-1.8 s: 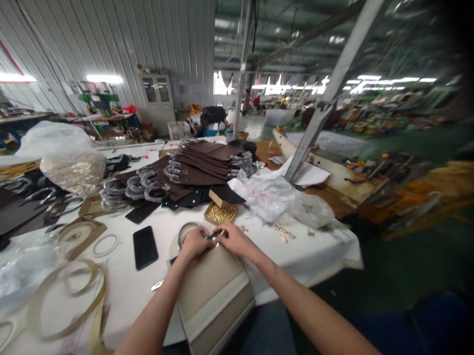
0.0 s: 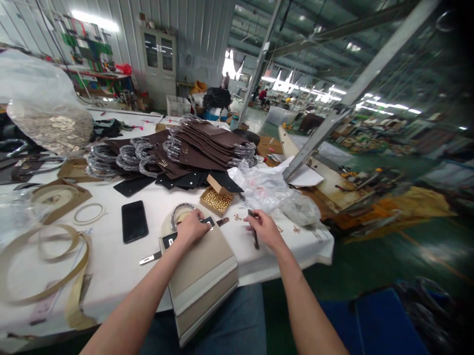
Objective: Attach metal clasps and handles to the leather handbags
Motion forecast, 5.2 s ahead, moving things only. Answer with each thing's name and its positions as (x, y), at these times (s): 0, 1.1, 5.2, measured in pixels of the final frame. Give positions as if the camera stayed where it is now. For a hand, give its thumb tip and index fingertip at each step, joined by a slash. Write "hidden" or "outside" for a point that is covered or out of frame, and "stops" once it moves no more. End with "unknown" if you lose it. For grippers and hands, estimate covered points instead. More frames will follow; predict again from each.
black utility knife: (253, 230) (243, 214) hidden
right hand: (246, 217)/(247, 216) (237, 199)/(240, 210) unknown

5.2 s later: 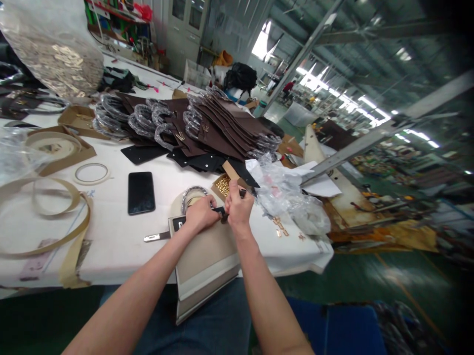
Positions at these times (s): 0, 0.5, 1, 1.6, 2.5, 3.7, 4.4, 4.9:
black utility knife: hidden (228, 195) (223, 199) (231, 208) (222, 192) (240, 205) (235, 207) (248, 213)

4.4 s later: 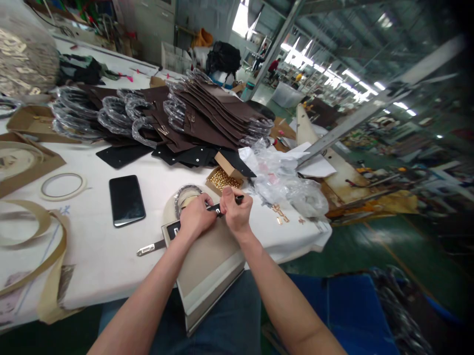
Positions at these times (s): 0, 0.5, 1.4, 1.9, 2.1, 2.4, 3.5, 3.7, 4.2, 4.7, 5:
beige leather handbag: (207, 256) (207, 258) (206, 262) (212, 262) (220, 269) (217, 269) (204, 273) (202, 271) (208, 250) stops
black utility knife: (233, 203) (248, 208) (271, 215) (261, 204) (260, 209) (260, 220) stops
left hand: (216, 211)/(211, 207) (215, 212)/(211, 208) (218, 214)/(212, 209) (219, 216)/(214, 202) (222, 228)/(222, 214) (189, 287)/(178, 277) (177, 257)/(173, 279) (175, 257)/(171, 279) (172, 273)/(168, 291) (126, 285)/(129, 300) (54, 291)/(69, 305)

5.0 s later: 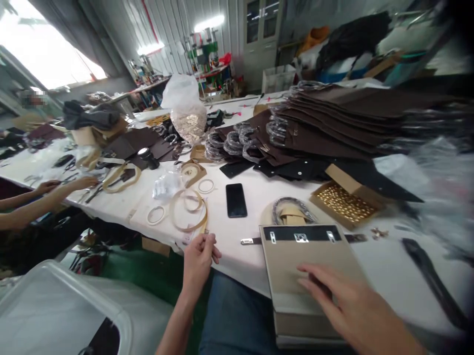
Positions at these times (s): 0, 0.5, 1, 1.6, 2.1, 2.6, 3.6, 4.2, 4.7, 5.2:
long cream adhesive tape strip: (188, 211) (188, 211) (186, 212) (170, 231) (167, 227) (180, 229) (196, 217) (202, 204) (184, 218) (186, 213)
tan tape backing paper strip: (203, 229) (203, 229) (183, 259) (160, 289) (172, 297) (182, 302) (182, 273) (217, 268) (237, 253) (264, 267)
left hand: (213, 235)/(215, 247) (169, 229)/(170, 227) (171, 210)/(173, 195) (177, 200)/(173, 191) (167, 228)/(168, 223) (169, 213)/(167, 209) (187, 225)/(192, 213) (196, 212)/(199, 199) (232, 239)/(243, 229) (236, 265)/(249, 262)
right hand: (307, 281)/(298, 273) (252, 273)/(246, 273) (202, 220)/(200, 221) (207, 274)/(203, 281) (218, 282)/(211, 286) (224, 276)/(210, 277) (232, 240)/(228, 245) (256, 243)/(244, 243) (252, 244)/(238, 238) (241, 256)/(240, 248)

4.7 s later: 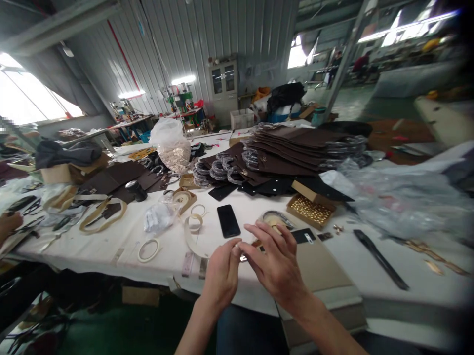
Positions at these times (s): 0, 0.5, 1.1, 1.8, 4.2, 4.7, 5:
long cream adhesive tape strip: (190, 242) (191, 237) (204, 235) (211, 250) (236, 255) (221, 264) (218, 266)
tan tape backing paper strip: (250, 248) (267, 259) (249, 268) (270, 266) hidden hidden hidden
left hand: (238, 251)/(244, 242) (245, 275)/(255, 271) (182, 227)/(181, 218) (251, 248)/(260, 244) (286, 283)/(270, 296) (259, 265)/(260, 278) (271, 273)/(273, 283)
right hand: (255, 251)/(244, 247) (248, 264)/(245, 259) (280, 261)/(279, 251) (267, 266)/(258, 277) outside (311, 340)/(294, 274) (286, 288)/(282, 295)

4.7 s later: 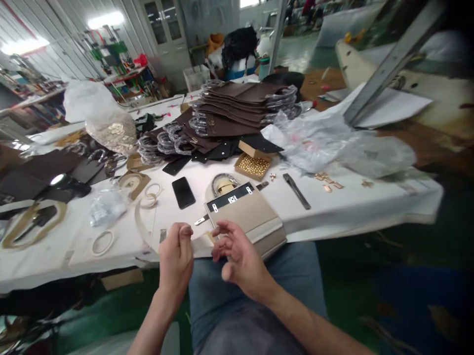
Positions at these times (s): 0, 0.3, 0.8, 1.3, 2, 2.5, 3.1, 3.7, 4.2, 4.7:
long cream adhesive tape strip: (147, 239) (144, 241) (143, 247) (148, 243) (149, 246) (153, 236) (152, 230) (153, 232) (152, 226) (148, 233)
left hand: (185, 227)/(191, 237) (198, 230)/(204, 237) (206, 238)/(208, 243) (215, 236)/(215, 244) (219, 231)/(223, 235) (225, 218)/(220, 233) (223, 199)/(219, 207) stops
right hand: (214, 272)/(217, 224) (206, 238)/(209, 244) (215, 237)/(228, 224) (222, 232)/(227, 225) (225, 232)/(232, 221) (236, 213)/(236, 214) (236, 196)/(235, 199) (230, 199)/(229, 201) (231, 200)/(229, 203) (234, 196)/(233, 198)

